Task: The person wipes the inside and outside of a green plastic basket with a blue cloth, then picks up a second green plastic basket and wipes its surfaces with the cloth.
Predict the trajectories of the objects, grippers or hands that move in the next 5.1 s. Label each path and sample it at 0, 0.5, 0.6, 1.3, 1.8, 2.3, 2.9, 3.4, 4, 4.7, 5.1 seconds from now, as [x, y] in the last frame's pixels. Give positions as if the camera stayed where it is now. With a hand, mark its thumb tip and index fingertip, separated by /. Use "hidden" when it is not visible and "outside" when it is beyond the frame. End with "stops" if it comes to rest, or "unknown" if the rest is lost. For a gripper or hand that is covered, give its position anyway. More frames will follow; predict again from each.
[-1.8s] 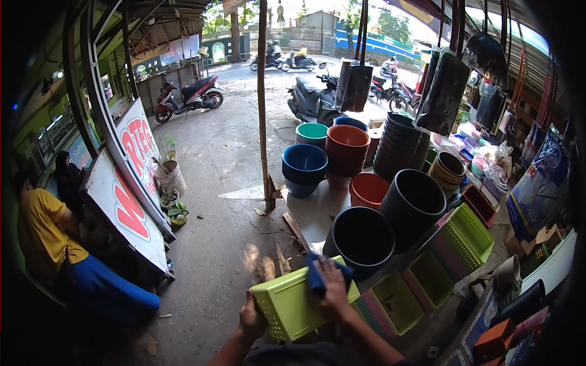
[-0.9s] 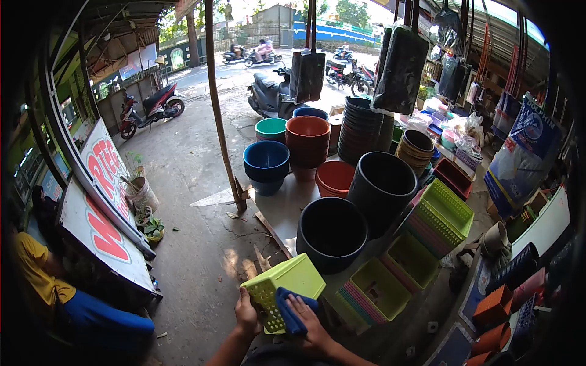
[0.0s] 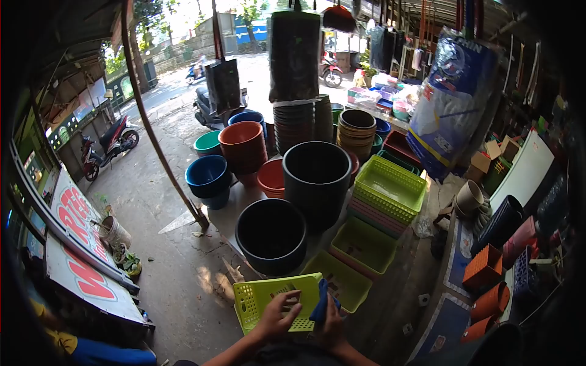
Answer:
blue cloth: [320, 302] [381, 304] [385, 300] [369, 298] [371, 295] [360, 303] [361, 305] [359, 306] [344, 303] [258, 316] [248, 310]
green plastic basket: [275, 302] [345, 289] [349, 283] [342, 273] [344, 274] [343, 277] [344, 278] [343, 276] [326, 284] stops
left hand: [298, 307]/[297, 297] [295, 293]/[293, 290] [300, 284]/[301, 280] [299, 267]/[298, 263] [306, 280]/[301, 267] [305, 279]/[300, 267] [303, 279]/[299, 266] [305, 279]/[300, 266] [289, 302]/[278, 292] [230, 356]/[229, 357] [244, 352]/[245, 354]
right hand: [316, 317]/[329, 293] [371, 310]/[383, 296] [373, 306]/[385, 294] [362, 304]/[373, 292] [368, 311]/[378, 289] [356, 315]/[355, 302] [358, 314]/[356, 308] [356, 317]/[354, 309] [347, 320]/[344, 299] [263, 322]/[258, 315] [252, 310]/[247, 303]

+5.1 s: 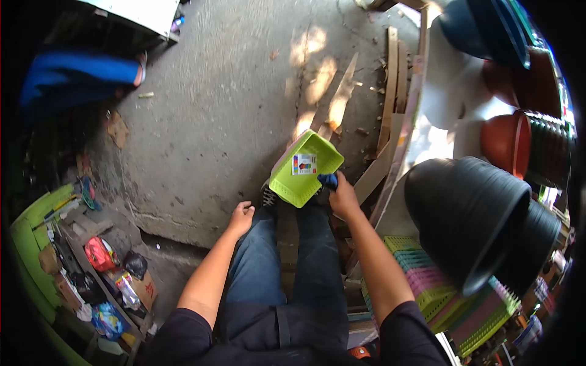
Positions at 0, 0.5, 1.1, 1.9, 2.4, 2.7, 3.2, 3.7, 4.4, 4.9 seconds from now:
blue cloth: [328, 181] [328, 150] [365, 203] outside hidden outside outside outside outside outside
green plastic basket: [306, 168] [303, 170] [304, 192] [338, 365] outside outside outside outside outside [384, 364]
left hand: [252, 208]/[249, 204] [288, 197]/[282, 199] [259, 212]/[250, 206] outside/[224, 340] outside outside unknown
right hand: [332, 192]/[337, 172] [331, 156]/[332, 146] [372, 192]/[376, 181] outside/[411, 365] unknown

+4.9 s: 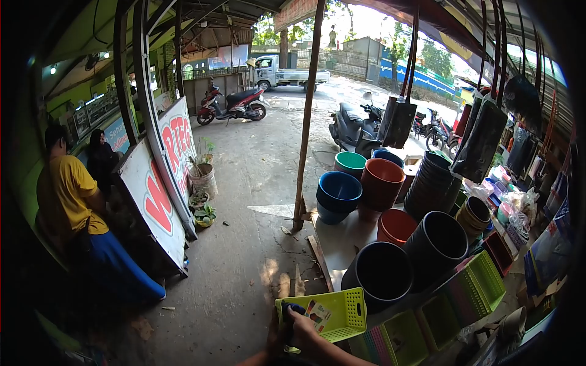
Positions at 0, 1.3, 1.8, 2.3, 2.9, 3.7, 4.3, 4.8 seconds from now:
blue cloth: [292, 316] [330, 301] [296, 331] [317, 328] [306, 319] [337, 313] [313, 313] [293, 328]
green plastic basket: [321, 318] [293, 313] [301, 313] [307, 319] [311, 318] [300, 337] [297, 333] [291, 306]
left hand: [287, 323]/[282, 308] [263, 314]/[257, 291] [266, 307]/[262, 295] [285, 342]/[282, 329] [282, 317]/[281, 318] [280, 342]/[282, 333] [279, 311]/[291, 314] [269, 302]/[280, 301]
right hand: [288, 306]/[281, 311] [325, 315]/[323, 305] [291, 346]/[280, 331] [314, 343]/[303, 334] [297, 342]/[288, 317] [328, 323]/[329, 305] [295, 332]/[296, 307] [280, 350]/[275, 329]

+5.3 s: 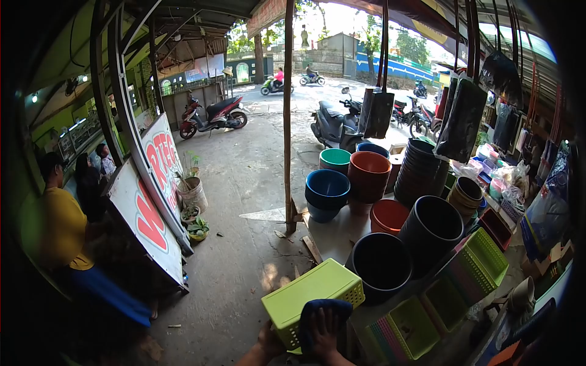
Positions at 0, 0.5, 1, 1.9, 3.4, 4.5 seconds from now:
blue cloth: [324, 318] [363, 305] [356, 292] [348, 316] [375, 335] [441, 351]
green plastic basket: [312, 302] [302, 314] [304, 324] [298, 313] [325, 329] [426, 323]
left hand: [272, 317]/[295, 314] [262, 306]/[283, 306] [257, 310]/[277, 310] [255, 305]/[274, 304] [287, 338]/[278, 328] [404, 306]/[408, 295]
right hand: [298, 340]/[308, 315] [370, 302]/[356, 301] [350, 296]/[349, 295] [336, 330]/[346, 310] [364, 338]/[371, 329] [437, 354]/[443, 351]

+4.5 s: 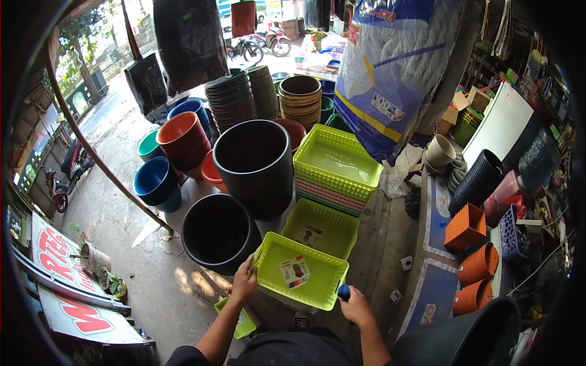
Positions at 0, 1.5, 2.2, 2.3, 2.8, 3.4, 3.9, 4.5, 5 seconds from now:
blue cloth: [343, 292] [334, 286] [230, 316] [223, 316] [231, 308] [227, 303] [222, 307] [211, 319] [161, 320]
green plastic basket: [299, 271] [292, 268] [299, 297] stops
green plastic basket: [238, 318] [238, 318] [238, 318] [238, 318] [238, 318] [235, 318] [230, 325] [191, 328] [185, 304]
left hand: [255, 269]/[253, 254] [261, 272]/[256, 259] [218, 360]/[220, 359] [217, 362]/[220, 361] [235, 347]/[237, 348] [242, 334]/[248, 336] [233, 345]/[232, 343] [166, 344]/[171, 332] [155, 326]/[163, 313]
right hand: [339, 298]/[346, 290] [339, 303]/[338, 280] [239, 321]/[228, 309] [234, 320]/[222, 310] [235, 306]/[228, 301] [227, 300]/[222, 298] [223, 302]/[216, 297] [209, 308]/[209, 303] [169, 326]/[159, 307]

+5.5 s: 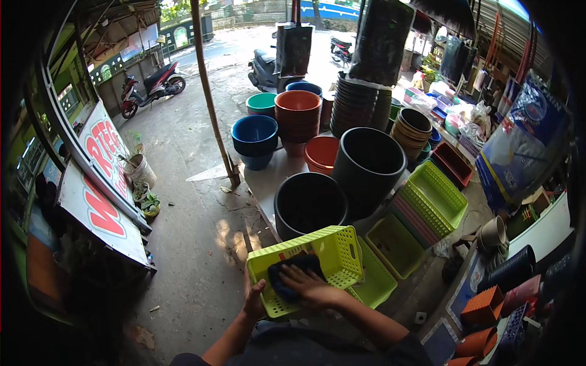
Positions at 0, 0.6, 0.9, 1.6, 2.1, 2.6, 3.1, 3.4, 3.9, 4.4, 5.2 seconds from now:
blue cloth: [295, 276] [349, 290] [325, 307] [313, 296] [300, 283] [343, 270] [325, 302] [294, 293] [321, 279] [336, 260] [324, 307]
green plastic basket: [306, 269] [339, 284] [344, 282] [336, 284] [333, 285] [325, 286] [325, 288] [329, 275] [326, 279] [314, 281] [327, 285]
left hand: [263, 283]/[265, 262] [299, 300]/[299, 278] [301, 300]/[297, 279] [296, 301]/[289, 278] [290, 299]/[288, 277] [284, 299]/[281, 279] [286, 297]/[286, 276] [288, 296]/[280, 279] [285, 287]/[294, 274] [277, 285]/[292, 277] [291, 290]/[285, 274]
right hand: [296, 302]/[282, 274] [338, 309]/[349, 287] [311, 330]/[315, 314] [321, 288]/[310, 287] [298, 299]/[284, 281] [340, 288]/[339, 261] [312, 321]/[318, 299] [286, 298]/[283, 319] [332, 275]/[318, 267] [337, 278]/[330, 263] [326, 318]/[321, 316]

